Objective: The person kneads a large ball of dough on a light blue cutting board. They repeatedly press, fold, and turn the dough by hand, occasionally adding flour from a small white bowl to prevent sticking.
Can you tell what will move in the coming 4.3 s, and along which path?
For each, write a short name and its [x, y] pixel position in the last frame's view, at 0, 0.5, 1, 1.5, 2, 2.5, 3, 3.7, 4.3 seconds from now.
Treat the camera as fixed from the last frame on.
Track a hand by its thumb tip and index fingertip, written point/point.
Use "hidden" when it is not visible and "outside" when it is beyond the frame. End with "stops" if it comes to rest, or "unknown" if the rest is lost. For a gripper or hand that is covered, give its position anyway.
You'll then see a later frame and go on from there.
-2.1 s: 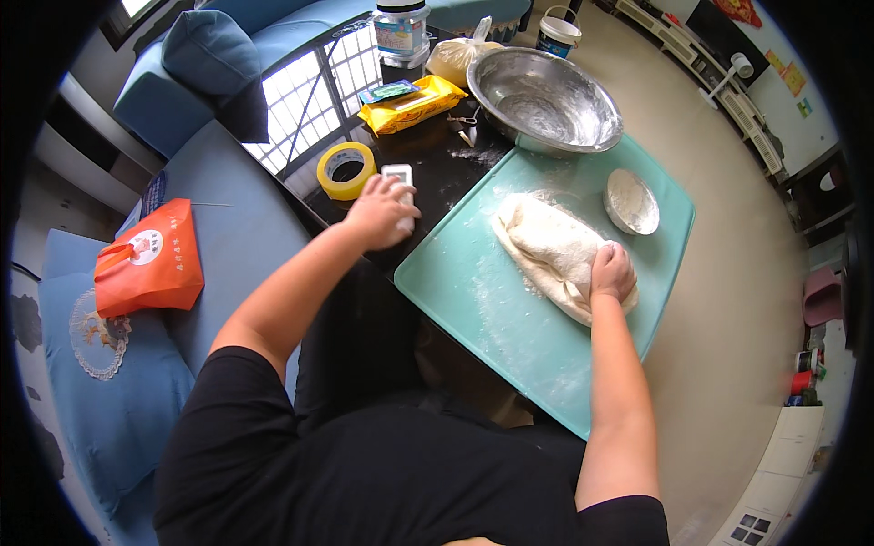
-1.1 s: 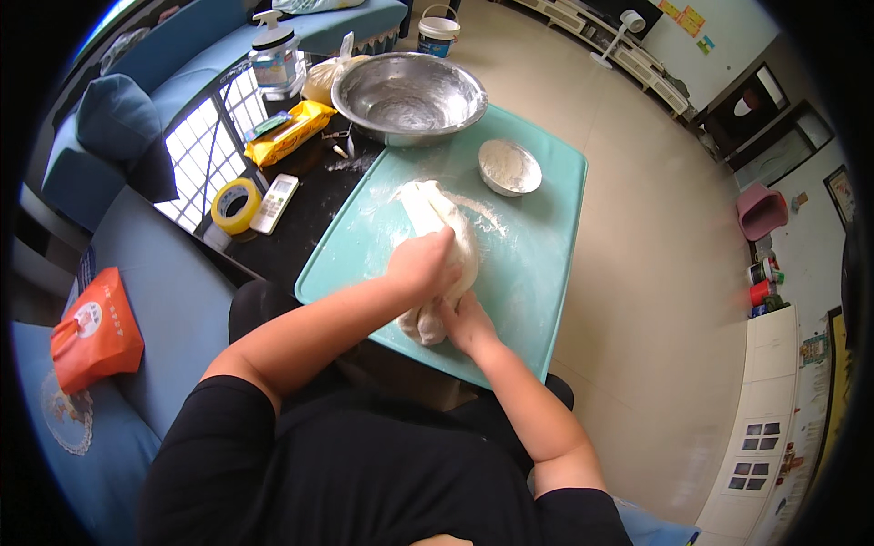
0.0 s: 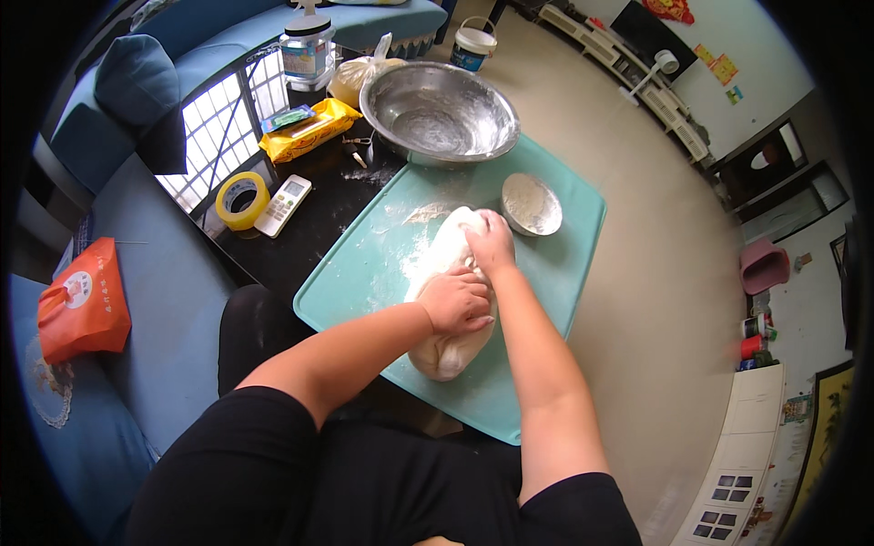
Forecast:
large white dough ball: [455, 291] [453, 335] [453, 302] [456, 292] [441, 340] [450, 296] [459, 302] [456, 298] [459, 281]
left hand: [483, 319]/[487, 310] [479, 310]/[486, 292] [483, 264]/[486, 236] [486, 233]/[469, 227] [425, 363]/[453, 302] [466, 274]/[480, 230] [463, 278]/[479, 245] [469, 262]/[473, 237] [484, 223]/[473, 219]
right hand: [466, 230]/[478, 215] [460, 333]/[494, 307] [467, 265]/[499, 240] [484, 247]/[507, 237] [432, 364]/[472, 313] [471, 276]/[500, 238] [486, 296]/[495, 261] [479, 268]/[492, 252] [491, 225]/[498, 233]

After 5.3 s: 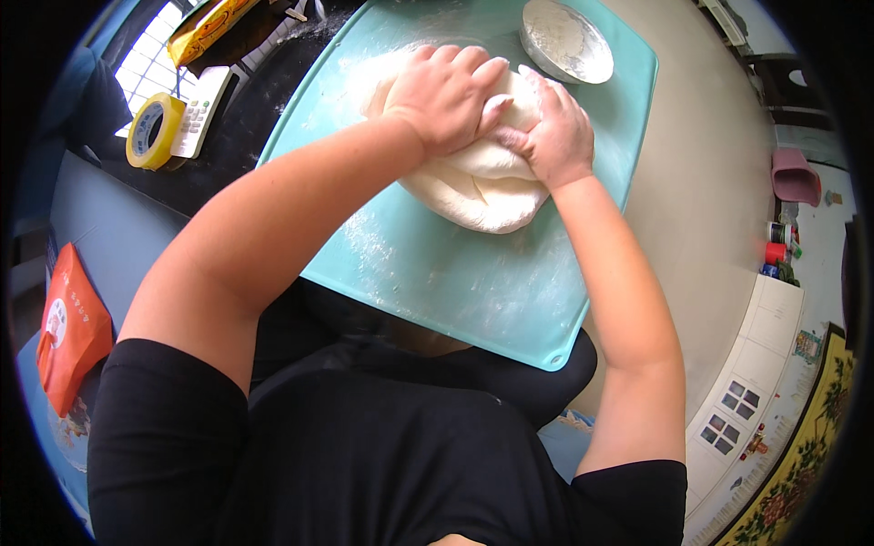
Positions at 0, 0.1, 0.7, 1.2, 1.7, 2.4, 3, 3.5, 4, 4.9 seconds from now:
large white dough ball: [471, 139] [470, 136] [446, 177] [446, 159] [473, 113] [412, 227] [415, 221] [417, 218] [463, 131] [463, 166]
left hand: [497, 100]/[496, 65] [500, 81]/[496, 54] [491, 180]/[487, 128] [488, 175]/[485, 114] [511, 71]/[489, 38] [429, 292]/[443, 240] [432, 303]/[444, 251] [429, 296]/[458, 249] [524, 92]/[519, 51] [480, 178]/[487, 143]
right hand: [482, 130]/[524, 73] [487, 108]/[525, 62] [460, 209]/[512, 133] [478, 177]/[500, 122] [492, 86]/[524, 57] [520, 250]/[540, 210] [394, 55]/[382, 38] [519, 178]/[502, 159] [499, 195]/[554, 124] [459, 246]/[495, 232]

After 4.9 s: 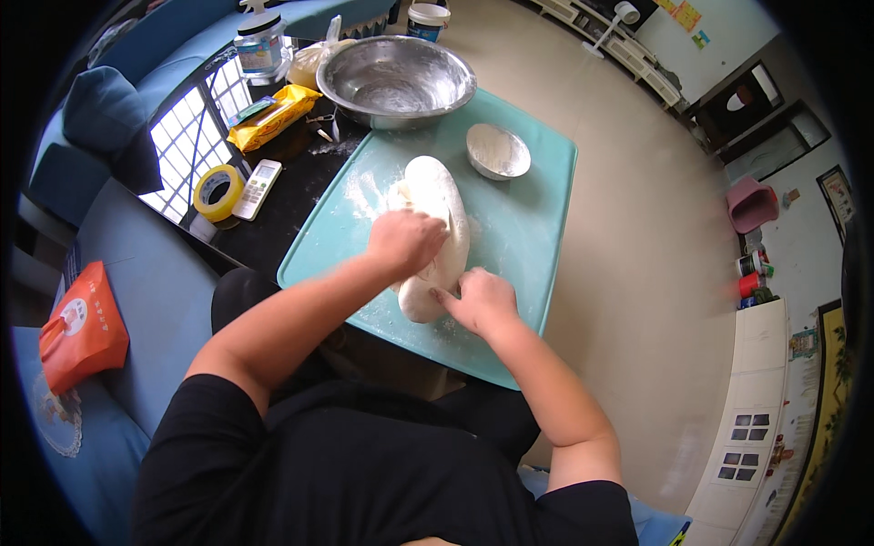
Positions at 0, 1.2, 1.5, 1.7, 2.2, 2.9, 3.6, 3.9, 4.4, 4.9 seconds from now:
large white dough ball: [432, 240] [433, 241] [427, 232] [430, 231] [429, 224] [423, 261] [427, 258] [404, 272] [416, 277] [425, 257]
left hand: [443, 245]/[446, 224] [439, 220]/[440, 221] [401, 242]/[397, 249] [403, 239]/[400, 245] [386, 204]/[368, 193] [455, 273]/[445, 255] [447, 222]/[438, 207] [398, 173]/[408, 183] [413, 245]/[419, 222] [432, 174]/[421, 174]
right hand: [432, 292]/[458, 287] [435, 318]/[454, 308] [406, 301]/[418, 307] [412, 254]/[419, 269] [409, 235]/[423, 241] [473, 279]/[472, 263] [442, 184]/[454, 172] [407, 253]/[408, 224] [416, 256]/[441, 222] [442, 181]/[457, 181]

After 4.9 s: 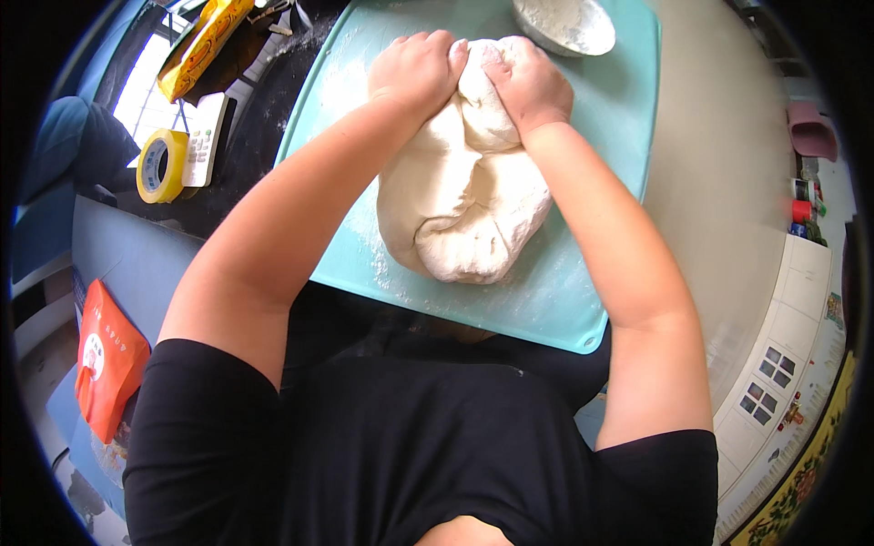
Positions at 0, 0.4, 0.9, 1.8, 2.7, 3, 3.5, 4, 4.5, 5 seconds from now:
large white dough ball: [464, 167] [465, 177] [476, 210] [454, 188] [468, 145] [464, 133] [453, 204] [464, 136] [467, 146] [449, 196]
left hand: [463, 46]/[444, 47] [467, 38]/[462, 48] [498, 236]/[480, 136] [452, 71]/[442, 74] [490, 102]/[479, 39] [482, 85]/[469, 31] [460, 208]/[459, 161] [471, 106]/[472, 66] [477, 78]/[465, 56] [463, 235]/[462, 191]
right hand: [481, 55]/[504, 54] [493, 94]/[522, 60] [474, 224]/[507, 153] [476, 126]/[506, 86] [479, 102]/[513, 52] [479, 90]/[515, 45] [452, 218]/[477, 168] [466, 103]/[492, 63] [477, 85]/[505, 66] [450, 246]/[482, 193]

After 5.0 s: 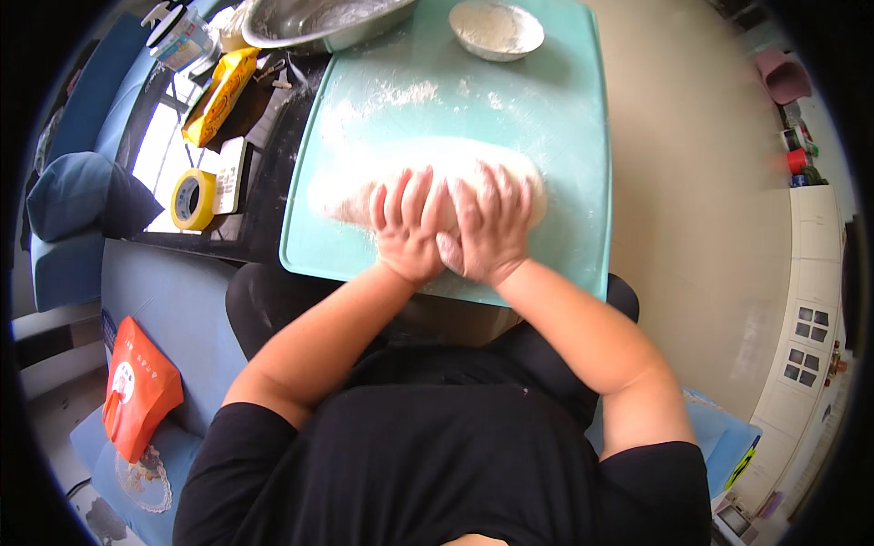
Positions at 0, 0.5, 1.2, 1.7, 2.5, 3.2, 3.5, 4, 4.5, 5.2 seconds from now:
large white dough ball: [432, 188] [442, 124] [439, 178] [436, 154] [441, 138] [426, 168] [429, 129] [425, 116] [426, 150] [450, 171]
left hand: [451, 222]/[441, 182] [465, 81]/[447, 65] [449, 182]/[441, 144] [460, 148]/[445, 117] [445, 96]/[429, 100] [430, 169]/[409, 122] [432, 81]/[411, 84] [407, 118]/[397, 101] [420, 158]/[408, 146] [518, 176]/[505, 164]
right hand: [440, 231]/[456, 179] [449, 82]/[467, 75] [436, 188]/[459, 140] [447, 145]/[457, 108] [455, 96]/[465, 87] [433, 214]/[442, 152] [431, 141]/[460, 76] [484, 165]/[493, 82] [458, 172]/[466, 151] [453, 254]/[497, 242]

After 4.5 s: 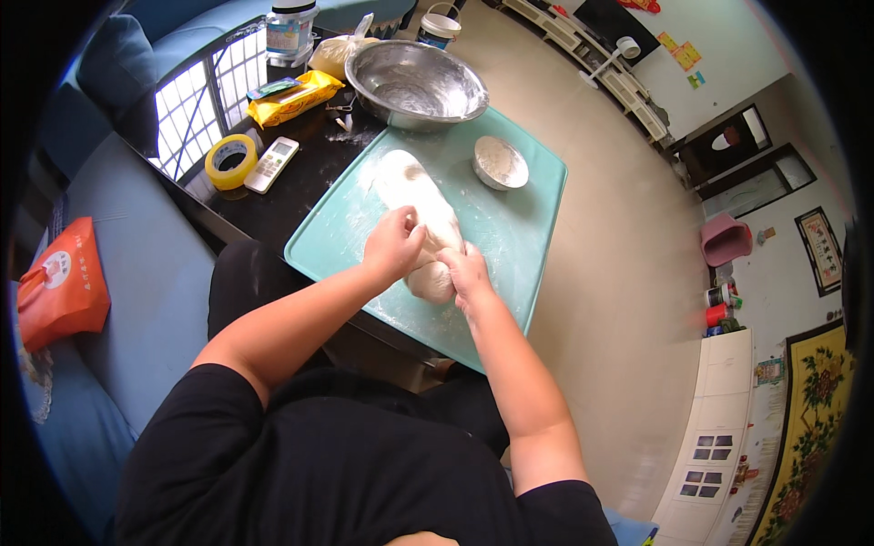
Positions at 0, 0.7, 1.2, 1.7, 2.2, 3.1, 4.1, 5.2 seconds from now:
large white dough ball: [423, 225] [431, 247] [441, 245] [432, 249] [445, 265] [432, 251] [437, 260] [428, 267]
left hand: [421, 228]/[414, 217] [476, 267]/[468, 256] [484, 234]/[481, 233] [423, 179]/[419, 182] [456, 215]/[454, 223] [449, 177]/[436, 178] [434, 268]/[443, 225] [439, 280]/[438, 238]
right hand: [440, 248]/[445, 238] [417, 304]/[445, 309] [443, 282]/[458, 300] [468, 190]/[466, 190] [499, 194]/[475, 210] [457, 179]/[461, 189] [430, 274]/[463, 222] [418, 290]/[452, 245]

